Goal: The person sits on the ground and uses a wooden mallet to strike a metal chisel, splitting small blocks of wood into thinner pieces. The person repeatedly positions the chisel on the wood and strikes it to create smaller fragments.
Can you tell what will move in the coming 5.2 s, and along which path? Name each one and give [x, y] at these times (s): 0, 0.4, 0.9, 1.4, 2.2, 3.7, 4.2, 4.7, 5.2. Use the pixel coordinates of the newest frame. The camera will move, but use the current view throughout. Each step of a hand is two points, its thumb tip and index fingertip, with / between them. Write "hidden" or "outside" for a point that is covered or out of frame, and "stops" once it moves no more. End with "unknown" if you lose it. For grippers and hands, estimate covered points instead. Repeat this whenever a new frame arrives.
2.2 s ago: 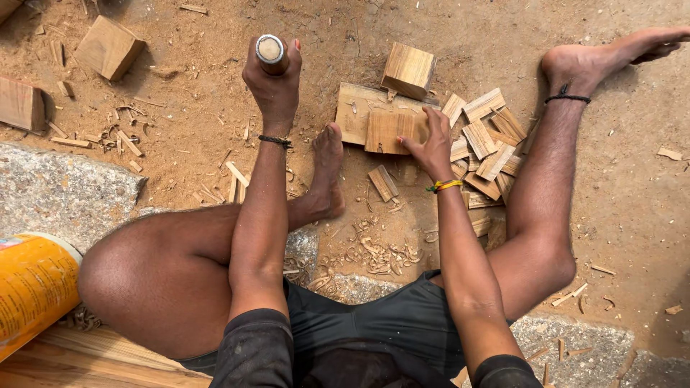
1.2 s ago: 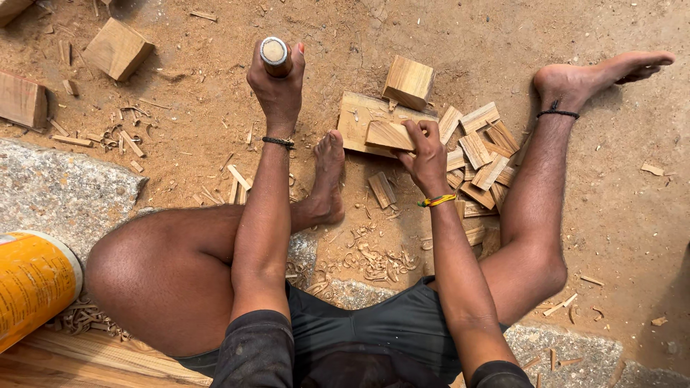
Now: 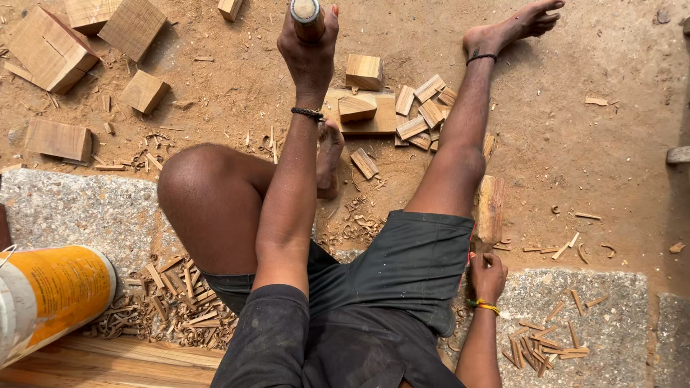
wooden-handled chisel with metal ring: [307, 18] [316, 25] [339, 28] [391, 63] [409, 72] [421, 71] [423, 72] [425, 72] [432, 66]
large wooden mallet: [489, 219] [487, 220] [487, 224] [491, 229] [572, 203] [654, 168] [435, 86] [654, 150] outside
left hand: [335, 14]/[320, 15] [341, 22]/[327, 23] [363, 25]/[347, 22] [410, 73]/[401, 59] [424, 98]/[422, 77] [429, 91]/[428, 71] [429, 90]/[428, 68] [430, 97]/[426, 68] [437, 97]/[436, 62]
right hand: [471, 251]/[488, 252] [476, 256]/[492, 260] [463, 267]/[488, 268] [467, 266]/[480, 268] [518, 249]/[519, 250] outside [472, 158]/[490, 137] [551, 158]/[598, 143] outside

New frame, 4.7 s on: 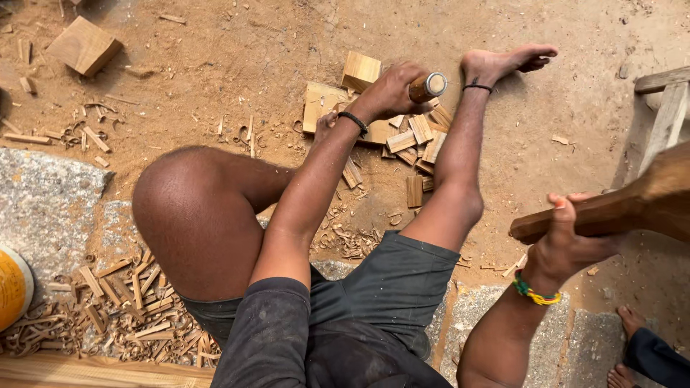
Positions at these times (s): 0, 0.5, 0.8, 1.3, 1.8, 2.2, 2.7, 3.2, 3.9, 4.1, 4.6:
wooden-handled chisel with metal ring: [428, 87] [436, 83] [432, 90] [433, 84] [433, 87] [421, 91] [425, 90] [419, 101] [413, 103] [412, 103] [407, 101]
large wooden mallet: [647, 203] [660, 196] [638, 171] [611, 124] [628, 154] [491, 88] [594, 179] [482, 100] [441, 113] [474, 92] [612, 122]
left hand: [430, 113]/[429, 84] [437, 114]/[438, 79] [436, 114]/[438, 82] [436, 113]/[442, 84] [435, 114]/[439, 86] [431, 110]/[435, 87] [433, 116]/[432, 91] [427, 114]/[431, 94] [410, 125]/[408, 111] [418, 113]/[416, 99] [416, 121]/[415, 104]
right hand: [562, 198]/[602, 189] [684, 221]/[672, 219] [567, 179]/[585, 177] [518, 174]/[539, 171] [522, 162]/[552, 146] [477, 172]/[503, 153] [610, 155]/[624, 152] [468, 178]/[489, 164] [467, 179]/[485, 157] [474, 172]/[499, 158] [522, 168]/[546, 164]

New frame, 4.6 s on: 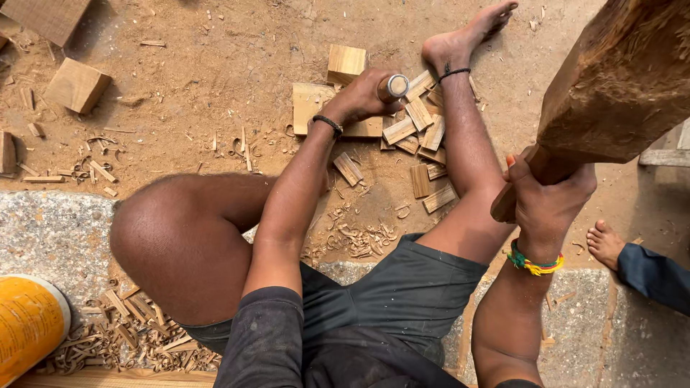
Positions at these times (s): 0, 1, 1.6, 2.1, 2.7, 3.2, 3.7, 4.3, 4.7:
wooden-handled chisel with metal ring: [392, 88] [395, 93] [387, 97] [389, 77] [390, 81] [394, 77] [388, 78] [391, 79] [386, 72]
large wooden mallet: [612, 95] [509, 82] [442, 91] [485, 85] [608, 83] [456, 80] [428, 69] [621, 82] [435, 76]
left hand: [404, 109]/[401, 89] [402, 111]/[400, 92] [397, 115]/[395, 103] [401, 103]/[396, 87] [401, 102]/[400, 80] [404, 105]/[406, 79] [398, 102]/[397, 75] [402, 100]/[401, 78] [397, 96]/[390, 83]
right hand: [513, 156]/[540, 149] [469, 152]/[483, 156] [453, 166]/[489, 140] [474, 170]/[498, 159] [515, 154]/[539, 150] [456, 169]/[481, 158] [453, 151]/[476, 140] [512, 138]/[544, 131] [449, 157]/[478, 146]

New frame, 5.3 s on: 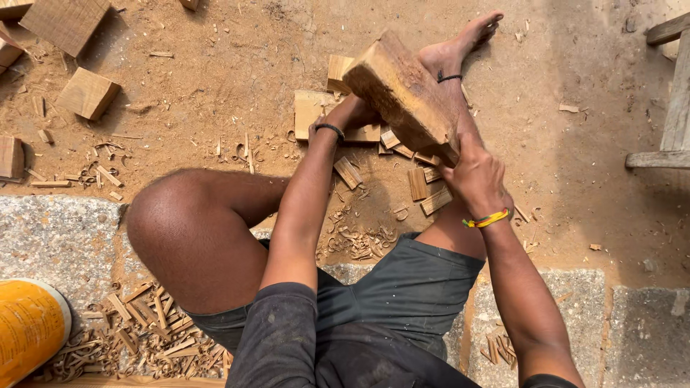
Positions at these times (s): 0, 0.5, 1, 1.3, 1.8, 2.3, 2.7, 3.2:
wooden-handled chisel with metal ring: [375, 94] [370, 91] [386, 79] [364, 71] [371, 73] [410, 59] [486, 83] [430, 78]
large wooden mallet: [404, 97] [478, 156] [520, 182] [520, 186] [516, 176] [507, 172] [502, 170] [508, 168]
left hand: [389, 114]/[385, 104] [391, 105]/[382, 89] [406, 91]/[387, 71] [386, 81]/[366, 62] [398, 79]/[382, 61] [518, 53]/[495, 11] [556, 97]/[558, 38] [479, 93]/[474, 69]
right hand: [438, 165]/[461, 145] [468, 221]/[483, 211] [488, 219]/[485, 224] [494, 216]/[489, 217] [492, 211]/[485, 211] [484, 209]/[478, 211] [482, 204]/[475, 204] [487, 205]/[479, 205]

